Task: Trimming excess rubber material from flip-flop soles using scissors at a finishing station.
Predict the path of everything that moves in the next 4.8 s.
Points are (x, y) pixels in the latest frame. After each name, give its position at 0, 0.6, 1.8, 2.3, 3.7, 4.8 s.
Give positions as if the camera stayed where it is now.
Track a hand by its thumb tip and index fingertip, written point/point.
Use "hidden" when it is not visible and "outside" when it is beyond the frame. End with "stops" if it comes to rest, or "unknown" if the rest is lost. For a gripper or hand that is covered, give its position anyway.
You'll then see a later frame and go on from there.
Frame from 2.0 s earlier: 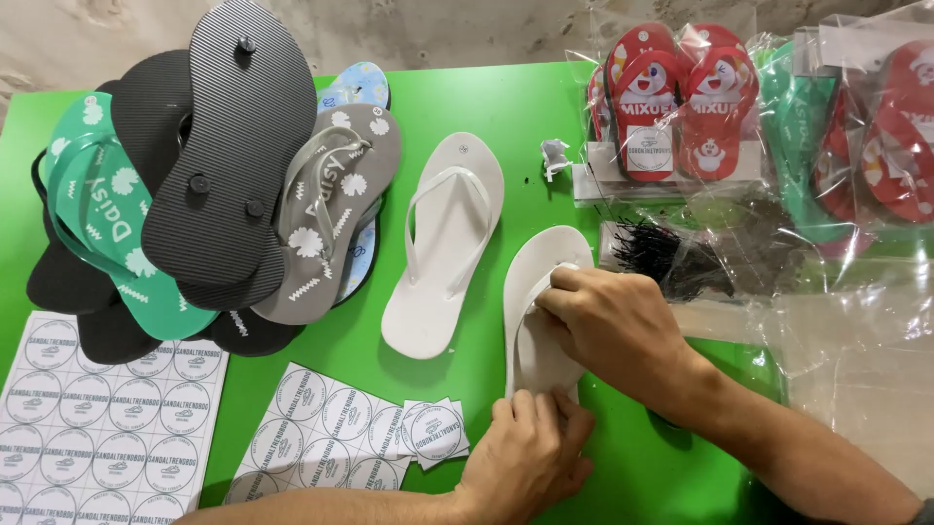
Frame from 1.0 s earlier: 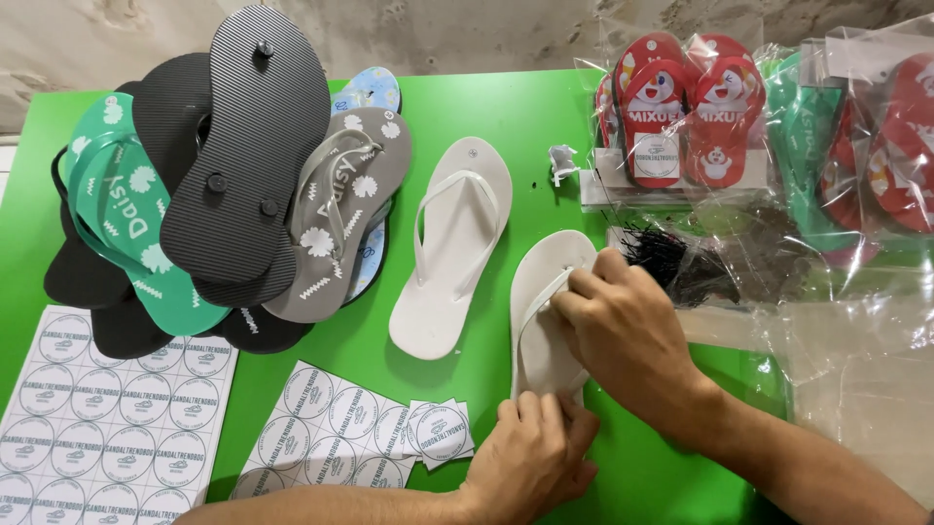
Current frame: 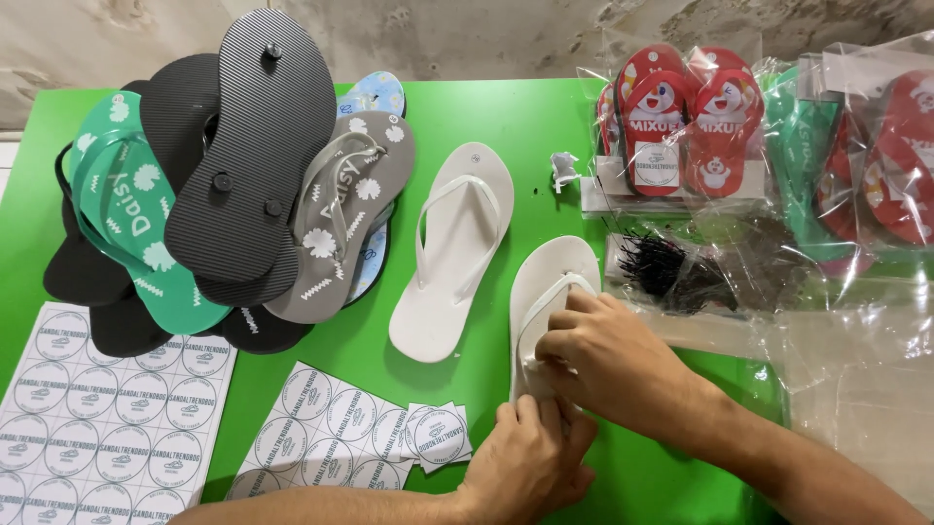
white flip-flop: (550, 347) (551, 349) (550, 348) (550, 347) (566, 362) (634, 425)
crumpled white tissue: (533, 365) (535, 359) (531, 358) (535, 346) hidden hidden
left hand: (580, 464)/(561, 407) (579, 461)/(562, 404) (578, 463)/(561, 410) (580, 463)/(562, 407) (509, 309)/(523, 325) (545, 415)/(595, 384)
right hand: (532, 372)/(550, 374) (536, 369)/(549, 368) (533, 363)/(549, 368) (535, 351)/(549, 352) (612, 284)/(613, 296) (592, 342)/(631, 360)

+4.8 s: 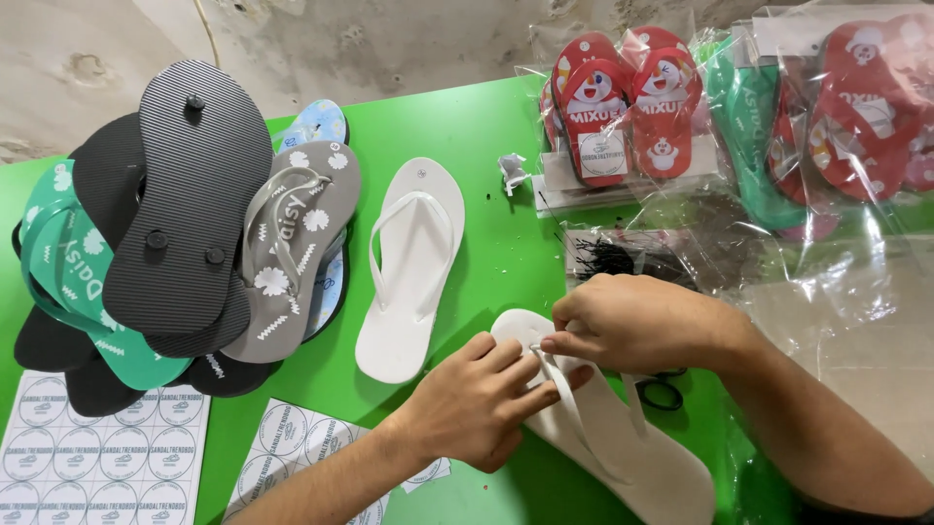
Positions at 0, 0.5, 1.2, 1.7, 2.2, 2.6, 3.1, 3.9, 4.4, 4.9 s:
white flip-flop: (595, 423) (568, 386) (569, 388) (574, 393) stops
left hand: (510, 422)/(553, 386) (492, 418)/(570, 389) (502, 412)/(561, 370) (494, 419)/(534, 376) (486, 391)/(534, 342) (479, 359)/(509, 301) (469, 350)/(511, 295) (463, 343)/(493, 291) (485, 357)/(525, 303) (544, 383)/(542, 299)
right hand: (545, 344)/(588, 357) (542, 292)/(584, 319) (545, 300)/(594, 320) (545, 305)/(591, 328) (550, 312)/(596, 328) (560, 311)/(590, 332) (557, 312)/(594, 331) (557, 312)/(592, 330) (558, 309)/(590, 329) (544, 319)/(561, 336)

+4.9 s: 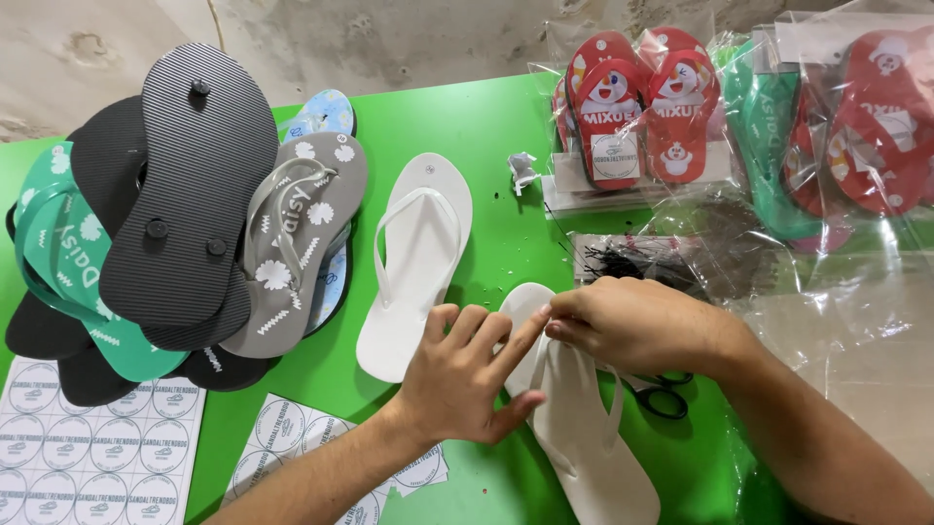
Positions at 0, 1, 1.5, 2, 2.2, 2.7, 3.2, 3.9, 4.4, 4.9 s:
left hand: (548, 394)/(548, 307) (509, 379)/(524, 339) (516, 373)/(522, 338) stops
right hand: (548, 327)/(565, 344) (550, 344)/(545, 341) (552, 341)/(560, 349) (551, 331)/(560, 344) (557, 319)/(567, 330) (554, 341)/(568, 351) (553, 341)/(564, 352) (557, 314)/(556, 322) (553, 318)/(568, 330) (569, 331)/(568, 345)

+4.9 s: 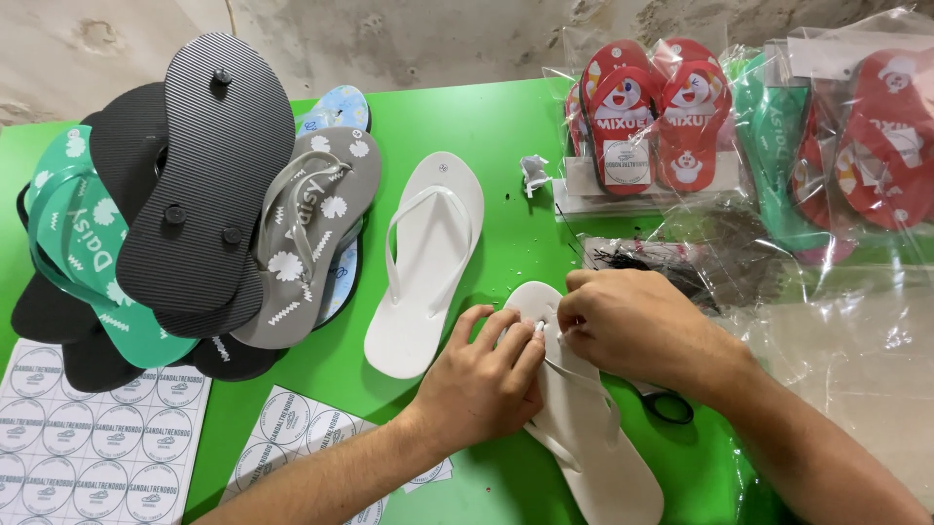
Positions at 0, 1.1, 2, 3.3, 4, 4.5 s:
crumpled white tissue: hidden hidden (563, 332) (566, 352) (582, 296) hidden
left hand: (527, 368)/(538, 336) (526, 373)/(540, 335) (529, 371)/(537, 338) (527, 367)/(538, 335) (523, 374)/(542, 334) (517, 346)/(532, 341)
right hand: (582, 329)/(580, 342) (587, 313)/(594, 329) (562, 337)/(556, 339) (574, 361)/(571, 370) (567, 304)/(572, 301) (564, 369)/(606, 355)

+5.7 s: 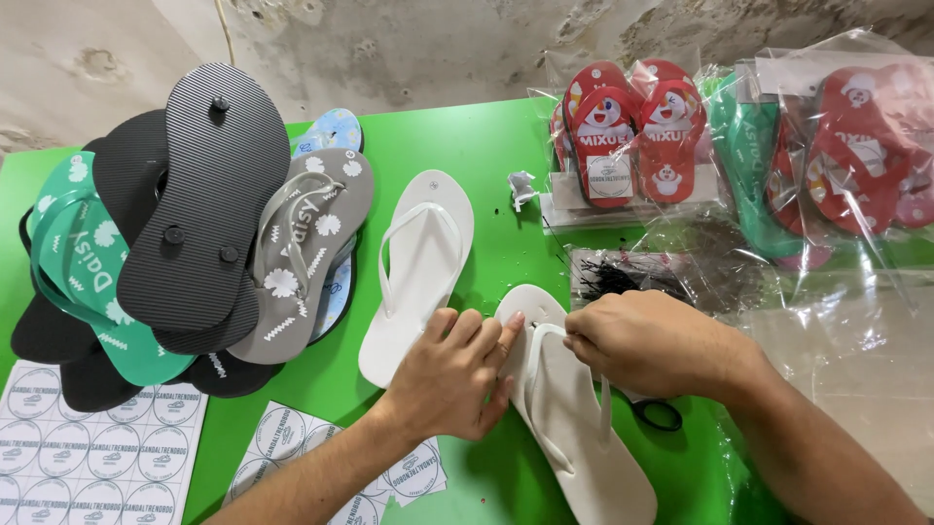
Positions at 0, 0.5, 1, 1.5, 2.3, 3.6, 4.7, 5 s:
white flip-flop: (571, 411) (569, 411) (563, 410) (577, 422) (578, 436) (578, 410) (581, 422) (583, 430)
left hand: (508, 381)/(518, 314) (481, 364)/(506, 309) (475, 353)/(490, 325) (481, 350)/(510, 304) (516, 388)/(509, 318) (501, 341)/(516, 300) (497, 330)/(523, 308) (519, 348)/(528, 328)
right hand: (566, 344)/(606, 356) (572, 345)/(611, 355) (579, 348)/(614, 356) (575, 353)/(611, 368) (564, 427)/(589, 420) (535, 356)/(577, 345) (531, 332)/(591, 347) (533, 348)/(591, 356)

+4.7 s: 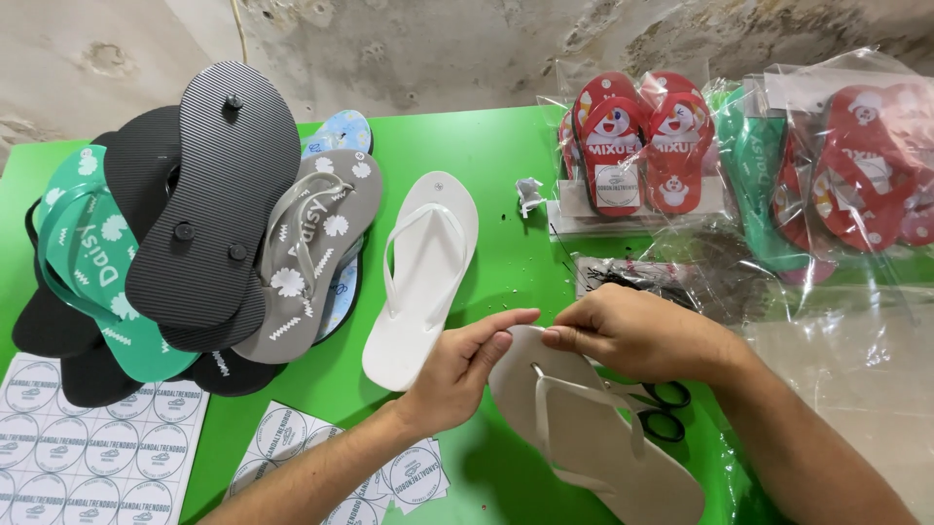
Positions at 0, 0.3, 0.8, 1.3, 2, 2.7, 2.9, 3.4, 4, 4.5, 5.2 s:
white flip-flop: (588, 430) (590, 438) (580, 417) (576, 411) (550, 394) (543, 377) (543, 380) (542, 381) (542, 370) (536, 366) (530, 365)
crumpled white tissue: hidden hidden hidden hidden hidden (597, 293) (604, 292) (589, 312) (543, 326) (534, 325) (531, 353)
left hand: (507, 335)/(532, 314) (528, 354)/(537, 334) (533, 371)/(522, 304) (510, 352)/(520, 288) (507, 344)/(514, 291) (502, 350)/(493, 286) (508, 349)/(496, 282) (505, 339)/(497, 282) (497, 332)/(491, 278) (496, 325)/(490, 275) (492, 318)/(487, 276)
right hand: (539, 338)/(600, 355) (541, 354)/(599, 364) (542, 325)/(589, 353) (551, 315)/(594, 343) (547, 289)/(574, 317) (579, 318)/(575, 272) (590, 327)/(580, 286) (584, 352)/(548, 292) (544, 352)/(537, 331) (550, 343)/(535, 321) (542, 361)/(532, 347)

